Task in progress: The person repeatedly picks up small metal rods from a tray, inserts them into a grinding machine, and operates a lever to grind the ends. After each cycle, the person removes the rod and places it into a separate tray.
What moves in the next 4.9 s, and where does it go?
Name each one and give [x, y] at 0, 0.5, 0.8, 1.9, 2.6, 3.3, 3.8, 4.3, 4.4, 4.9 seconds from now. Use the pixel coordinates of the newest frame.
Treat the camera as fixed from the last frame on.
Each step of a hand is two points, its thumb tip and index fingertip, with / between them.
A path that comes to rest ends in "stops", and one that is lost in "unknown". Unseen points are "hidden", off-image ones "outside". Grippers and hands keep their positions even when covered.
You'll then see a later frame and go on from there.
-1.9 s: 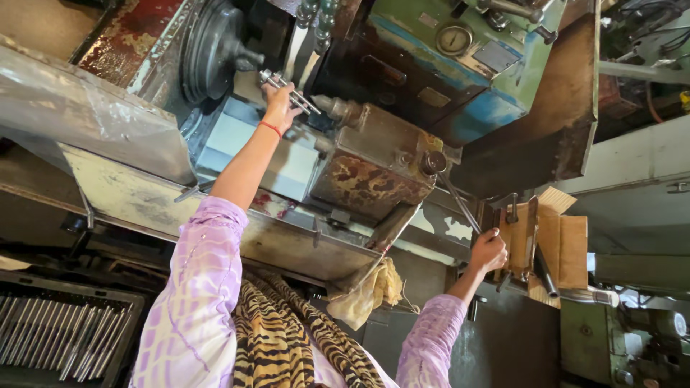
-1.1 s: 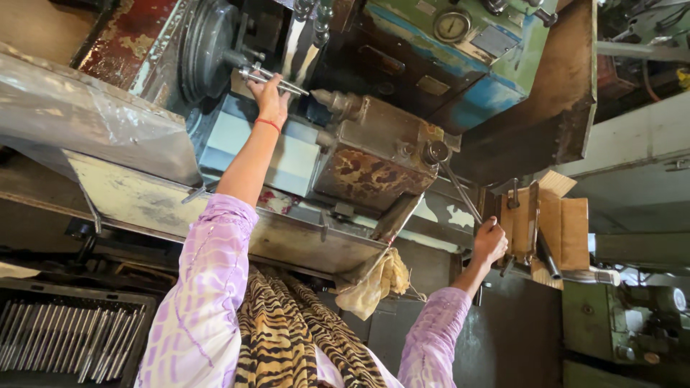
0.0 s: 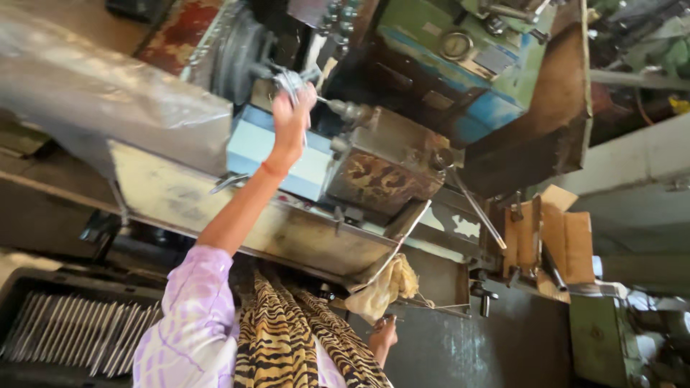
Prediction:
small steel rod: [299, 116] [206, 196] [141, 239] [66, 319] [121, 318] hidden hidden hidden hidden hidden
metal ring clamp with screw handle: [288, 82] [207, 193] [142, 236] [68, 314] [248, 311] [243, 305] [241, 305] [217, 316] [214, 321] [191, 326]
left hand: [307, 89]/[307, 95] [227, 194]/[206, 194] [166, 226]/[152, 244] [73, 290]/[87, 306] [122, 303]/[127, 298] [173, 302]/[176, 297] [167, 296]/[174, 279] [90, 374]/[85, 369] [94, 369]/[97, 368] [45, 370]/[60, 366]
right hand: [397, 313]/[391, 310] [357, 282]/[353, 276] [219, 249]/[213, 254] [88, 310]/[88, 295] [262, 319]/[263, 312] [259, 311]/[261, 303] [255, 313]/[257, 304] [233, 322]/[234, 313] [230, 327]/[232, 318] [208, 330]/[209, 320]

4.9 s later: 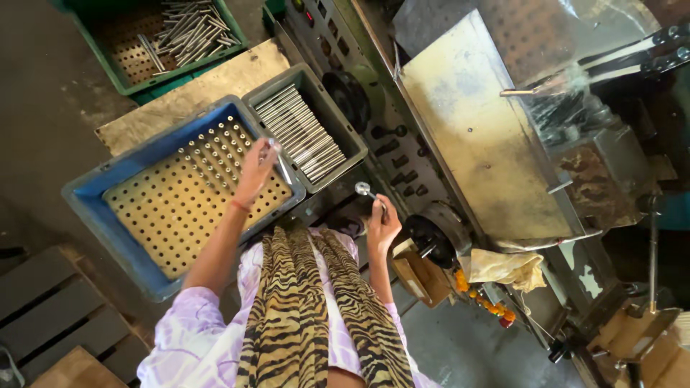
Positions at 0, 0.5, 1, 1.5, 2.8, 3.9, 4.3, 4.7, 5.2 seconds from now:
small steel rod: [279, 162] [366, 182] [383, 180] [384, 204] [387, 204] [382, 201] [386, 198] [421, 210] [433, 200]
metal ring clamp with screw handle: [365, 190] [380, 174] [389, 177] [387, 202] [416, 186] [416, 194] [419, 189] [448, 192] [461, 195]
left hand: [278, 144]/[278, 151] [369, 190]/[378, 163] [390, 190]/[393, 170] [384, 214]/[393, 198] [423, 199]/[424, 191] [421, 206]/[415, 206] [427, 203]/[421, 202] [455, 199]/[454, 199] [469, 206]/[464, 207]
right hand: [377, 201]/[377, 196] [396, 187]/[393, 180] [407, 198]/[407, 189] [410, 202]/[391, 209] [424, 209]/[428, 209] [407, 230]/[408, 229] [410, 217]/[411, 227] [437, 198]/[421, 209] [441, 221]/[445, 225]

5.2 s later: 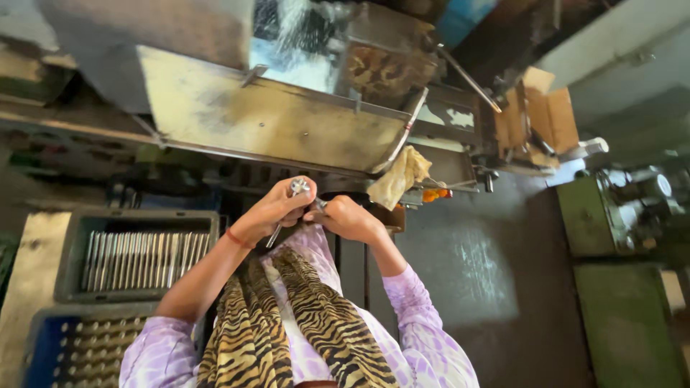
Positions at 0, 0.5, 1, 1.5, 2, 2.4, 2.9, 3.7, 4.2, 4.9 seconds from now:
long metal tailstock lever: [470, 80] [470, 80] [470, 80] [470, 80] [470, 80] [470, 80] [470, 80] [462, 93] [453, 91] [454, 87]
small steel rod: hidden hidden hidden hidden hidden hidden hidden [279, 13] [275, 32] [268, 23]
small steel rod: [281, 219] [270, 237] [258, 258] [264, 261] [266, 254] [269, 258] [277, 218] [294, 44] [285, 37] [279, 11]
metal ring clamp with screw handle: [300, 189] [288, 214] [274, 230] [288, 234] [289, 222] [284, 226] [284, 210] [275, 24] [266, 19] [255, 8]
left hand: [310, 195]/[309, 198] [297, 222]/[296, 222] [282, 234]/[282, 235] [298, 244]/[293, 245] [301, 228]/[297, 231] [299, 229]/[293, 223] [303, 210]/[296, 210] [292, 10]/[275, 7] [278, 8]/[262, 9] outside
right hand: [310, 219]/[317, 216] [299, 253]/[300, 252] [288, 256]/[289, 254] [298, 272]/[310, 268] [301, 250]/[314, 259] [305, 261]/[304, 271] [310, 226]/[319, 245] [479, 99]/[490, 111] [480, 109]/[478, 127] [477, 111]/[476, 130]

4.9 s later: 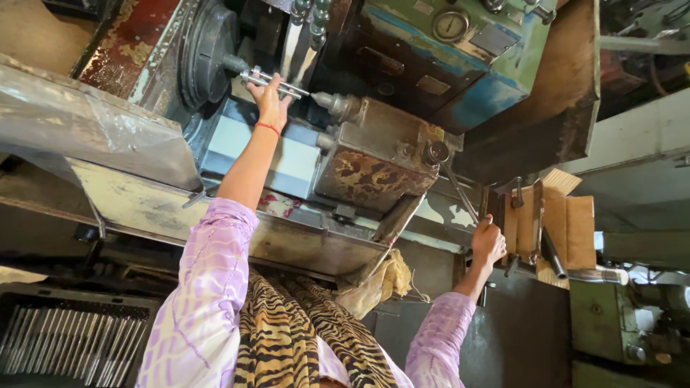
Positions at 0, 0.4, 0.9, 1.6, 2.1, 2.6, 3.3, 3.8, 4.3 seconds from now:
small steel rod: [271, 87] [259, 69] [231, 187] [157, 267] [147, 304] [125, 352] [126, 352] [92, 308] [97, 315]
metal ring clamp with screw handle: [246, 75] [243, 56] [227, 166] [127, 263] [109, 320] [91, 366] [95, 354] [39, 329] [93, 316]
small metal snap gauge: hidden hidden hidden [271, 225] [173, 304] [163, 321] [162, 332] [307, 230] [273, 222]
left hand: [279, 66]/[255, 59] [268, 42]/[256, 45] [249, 167]/[240, 184] [108, 249]/[114, 231] [91, 298]/[91, 290] [85, 339]/[89, 333] [113, 340]/[108, 339] [37, 311]/[47, 321] [116, 308]/[105, 309]
right hand: [490, 211]/[486, 227] [485, 280]/[468, 275] [413, 292]/[403, 301] [265, 230]/[260, 221] [167, 302]/[175, 299] [160, 326]/[165, 323] [154, 331]/[167, 331] [305, 227]/[301, 222] [272, 221]/[269, 216]

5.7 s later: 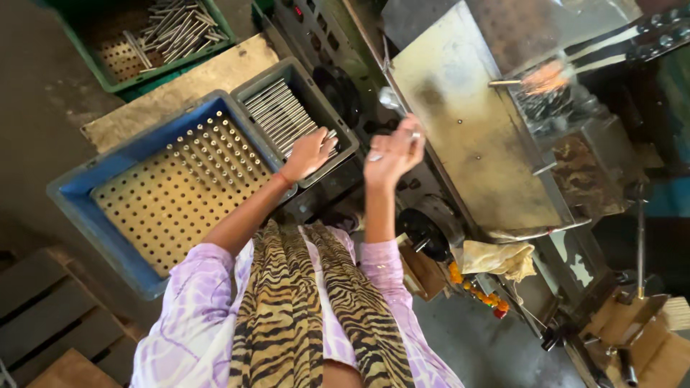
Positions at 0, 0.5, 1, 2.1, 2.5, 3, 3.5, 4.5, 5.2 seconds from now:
long metal tailstock lever: [640, 248] [640, 248] [640, 248] [640, 248] [640, 248] [640, 248] [640, 248] [640, 248] [609, 254]
small steel rod: hidden hidden hidden [261, 154] [351, 165] [363, 191] [360, 182] [529, 162] [518, 94]
metal ring clamp with screw handle: [390, 100] [406, 182] [388, 180] [375, 186] [361, 156] [367, 191] [392, 165] [526, 163] [528, 68]
left hand: [338, 138]/[328, 137] [284, 167]/[285, 164] [255, 164]/[250, 175] [273, 145]/[267, 148] [355, 167]/[359, 138] [362, 202]/[373, 184] [398, 161]/[396, 165] [538, 175]/[542, 168] [550, 65]/[547, 55]
right hand: [409, 128]/[407, 124] [418, 199]/[418, 195] [399, 196]/[400, 192] [386, 199]/[388, 195] [386, 172]/[381, 165] [388, 189]/[375, 194] [407, 187]/[410, 190] [521, 198]/[519, 199] [628, 280]/[606, 293]

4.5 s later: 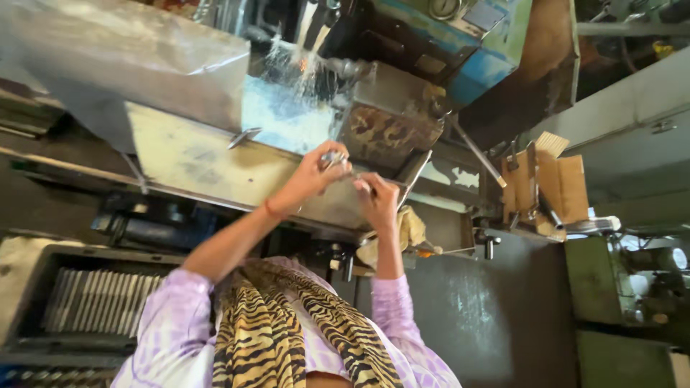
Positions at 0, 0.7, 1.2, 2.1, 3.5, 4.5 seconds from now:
small steel rod: [331, 162] [297, 87] [308, 87] [300, 63] [296, 60] [295, 58]
metal ring clamp with screw handle: [335, 158] [284, 62] [298, 58] [279, 50] [270, 50] [270, 48]
left hand: [346, 168]/[346, 158] [297, 48]/[290, 40] [311, 43]/[298, 40] [300, 48]/[279, 40] [291, 40]/[265, 36] [291, 34]/[266, 29]
right hand: [359, 185]/[361, 183] [494, 161]/[490, 178] [500, 163]/[494, 177] [500, 164]/[496, 177] [493, 179]/[493, 188] [488, 178]/[489, 187]

